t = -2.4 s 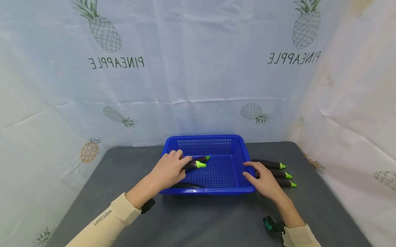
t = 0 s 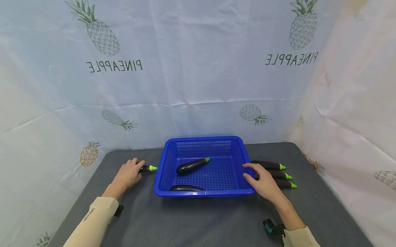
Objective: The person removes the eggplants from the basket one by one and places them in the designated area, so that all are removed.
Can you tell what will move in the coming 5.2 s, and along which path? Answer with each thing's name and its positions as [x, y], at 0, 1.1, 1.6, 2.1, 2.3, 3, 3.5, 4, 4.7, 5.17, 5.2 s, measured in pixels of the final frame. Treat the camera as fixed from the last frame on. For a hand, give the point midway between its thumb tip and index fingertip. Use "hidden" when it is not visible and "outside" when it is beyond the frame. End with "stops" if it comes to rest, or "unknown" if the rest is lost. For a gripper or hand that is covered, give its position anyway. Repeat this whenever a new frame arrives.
dark purple eggplant: [192, 165] [192, 165] [192, 165] [192, 165] [192, 165] [192, 165] [192, 165] [194, 164] [195, 161] [198, 154] [197, 154]
left hand: [140, 172] [148, 166] [159, 156] [176, 149] [180, 147] [193, 149] [198, 153] [202, 161] [204, 161] [204, 155] [204, 154]

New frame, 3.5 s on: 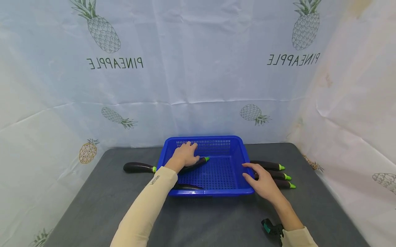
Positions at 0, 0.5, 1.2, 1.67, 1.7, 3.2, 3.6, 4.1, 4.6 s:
dark purple eggplant: [193, 165] [194, 163] [195, 160] [198, 154] [197, 154] [168, 157] [157, 160] [142, 163] [140, 170]
left hand: [197, 152] [201, 160] [203, 160] [204, 154] [204, 153] [169, 158] [159, 161] [143, 164] [142, 171]

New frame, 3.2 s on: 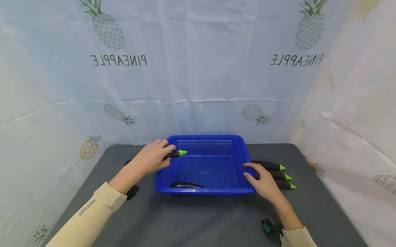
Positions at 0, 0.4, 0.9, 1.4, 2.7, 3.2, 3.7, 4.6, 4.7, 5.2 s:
dark purple eggplant: [170, 154] [159, 157] [144, 160] [142, 167] [139, 173] hidden hidden [138, 173] stops
left hand: [171, 156] [161, 159] [145, 162] [144, 168] [145, 174] [149, 165] [156, 158] [186, 165] [189, 167] [198, 174]

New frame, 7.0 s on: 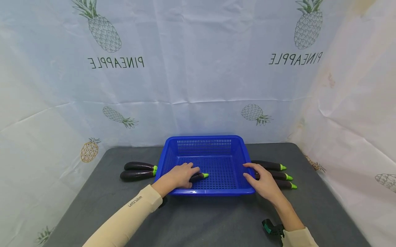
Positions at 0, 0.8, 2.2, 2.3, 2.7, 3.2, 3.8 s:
dark purple eggplant: [191, 179] [190, 171] [176, 169] [173, 169] [161, 167] [145, 165] [138, 175]
left hand: [195, 181] [194, 173] [177, 171] [174, 171] [162, 169] [145, 167] [138, 176]

